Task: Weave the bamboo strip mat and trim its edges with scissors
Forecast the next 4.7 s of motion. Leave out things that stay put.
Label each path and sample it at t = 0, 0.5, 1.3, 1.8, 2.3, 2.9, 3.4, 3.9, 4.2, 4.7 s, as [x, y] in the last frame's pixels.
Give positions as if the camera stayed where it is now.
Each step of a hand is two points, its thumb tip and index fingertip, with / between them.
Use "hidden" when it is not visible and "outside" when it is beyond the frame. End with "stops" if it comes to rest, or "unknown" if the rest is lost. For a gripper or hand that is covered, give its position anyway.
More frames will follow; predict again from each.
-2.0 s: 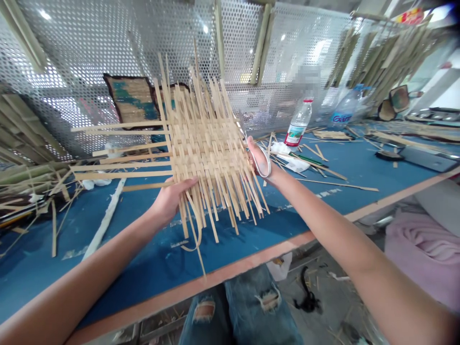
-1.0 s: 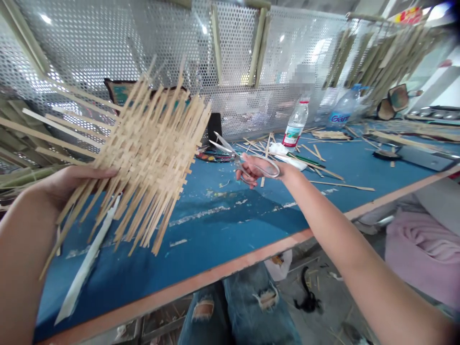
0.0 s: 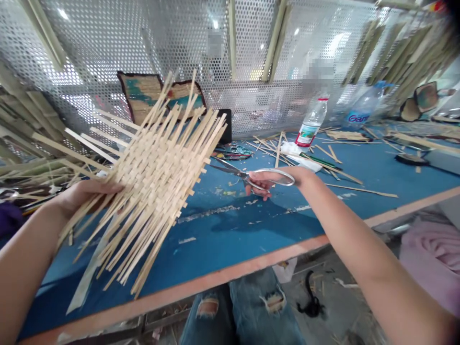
woven bamboo strip mat: [165, 174] [167, 186] [169, 188] [169, 188] [175, 191] [180, 193] [180, 194] [184, 194] [187, 201] [188, 201]
silver metal scissors: [252, 176] [247, 179] [246, 181] [243, 180] [240, 181] [240, 181] [237, 180] [237, 176] [240, 183] [236, 179]
right hand: [243, 174]/[247, 194] [240, 179]/[242, 199] [239, 179]/[249, 199] [235, 180]/[249, 197] [232, 182]/[253, 199] [232, 182]/[245, 200] [228, 184]/[246, 200] [225, 166]/[237, 200] [227, 180]/[251, 205] [221, 174]/[239, 206]

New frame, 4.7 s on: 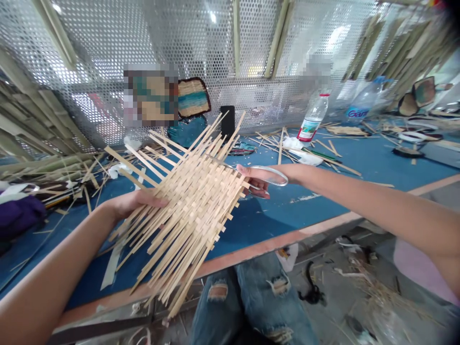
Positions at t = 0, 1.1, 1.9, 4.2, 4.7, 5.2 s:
woven bamboo strip mat: [199, 193] [202, 196] [205, 197] [208, 190] [214, 148] [201, 158]
silver metal scissors: [246, 170] [240, 175] [232, 170] [234, 154] [259, 145] [247, 148]
left hand: [168, 203]/[169, 212] [171, 207]/[171, 214] [172, 208]/[174, 214] [154, 166]/[163, 174] [183, 195]/[177, 211] [189, 177]/[196, 182]
right hand: [232, 165]/[248, 195] [227, 175]/[242, 193] [222, 167]/[231, 194] [225, 173]/[232, 170] [244, 148]/[249, 150] [227, 160]/[224, 161]

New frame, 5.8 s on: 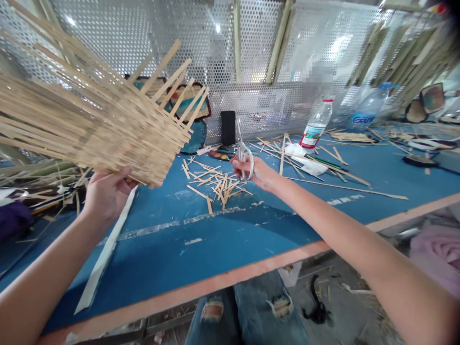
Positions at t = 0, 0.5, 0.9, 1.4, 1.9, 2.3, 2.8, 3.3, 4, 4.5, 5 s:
woven bamboo strip mat: [131, 134] [122, 128] [127, 135] [144, 148] [147, 148] [137, 143] [176, 166] [183, 172] [189, 172] [183, 174] [182, 172]
silver metal scissors: [243, 153] [231, 168] [231, 167] [230, 171] [229, 171] [229, 165] [257, 139] [237, 158] [251, 141] [254, 144] [259, 141]
left hand: [135, 169]/[126, 156] [119, 163]/[118, 152] [114, 165]/[111, 155] [124, 172]/[122, 168] [128, 173]/[123, 169] [121, 167]/[118, 161] [164, 182]/[161, 175] [179, 190]/[174, 188] [187, 193]/[180, 195] unknown
right hand: [231, 163]/[235, 165] [228, 167]/[225, 187] [230, 176]/[229, 187] [230, 172]/[224, 188] [229, 170]/[223, 187] [220, 178]/[237, 184] [240, 154]/[243, 152] [230, 171]/[230, 171] [234, 159]/[233, 150] [232, 156]/[231, 156] [237, 155]/[236, 154]

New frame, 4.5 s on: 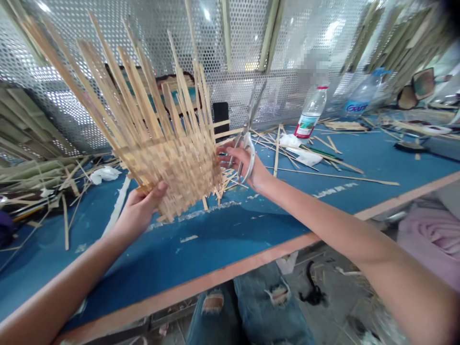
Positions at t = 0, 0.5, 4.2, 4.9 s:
silver metal scissors: [247, 136] [252, 132] [235, 138] [240, 135]
right hand: [225, 149]/[224, 149] [229, 148]/[229, 147] [222, 162]/[222, 152] [227, 154]/[230, 148]

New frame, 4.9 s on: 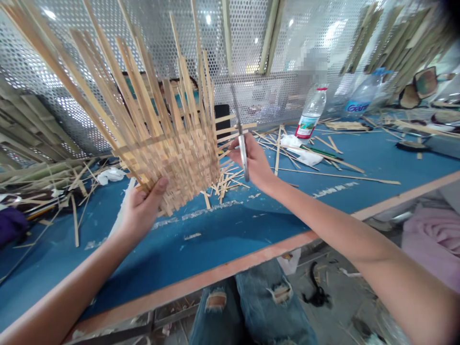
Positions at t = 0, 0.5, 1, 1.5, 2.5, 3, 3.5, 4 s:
woven bamboo strip mat: [175, 167] [181, 171] [116, 137] [131, 144] [147, 153] [150, 155] [160, 161] [159, 160]
silver metal scissors: [241, 136] [242, 137] [233, 152] [224, 166] [225, 163] stops
left hand: [167, 179]/[165, 193] [177, 185]/[174, 191] [101, 154]/[98, 155] [106, 157]/[111, 159] [127, 165]/[131, 165] [134, 169]/[136, 169] [148, 170]/[147, 171] [146, 170]/[146, 171]
right hand: [228, 155]/[231, 149] [226, 162]/[226, 150] [227, 147]/[224, 167] [213, 168]/[216, 187] [218, 162]/[224, 187] [219, 160]/[224, 185] [221, 157]/[225, 184] [218, 161]/[227, 185]

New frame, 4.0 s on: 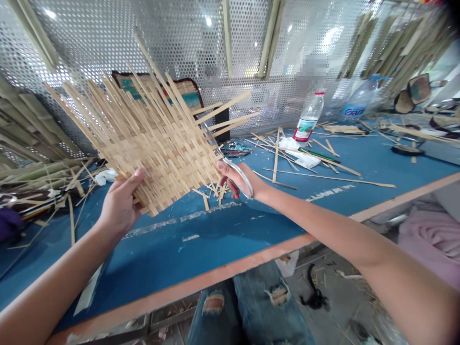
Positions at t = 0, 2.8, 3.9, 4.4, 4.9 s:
woven bamboo strip mat: [160, 161] [173, 169] [172, 169] [182, 177] [153, 178]
silver metal scissors: [226, 161] [233, 158] [234, 155] [238, 154] [232, 168]
left hand: [146, 171]/[146, 172] [159, 177]/[155, 177] [156, 180]/[153, 179] unknown
right hand: [218, 163]/[227, 187] [227, 150]/[231, 181] [225, 153]/[232, 180] [229, 148]/[230, 178] [227, 162]/[223, 191]

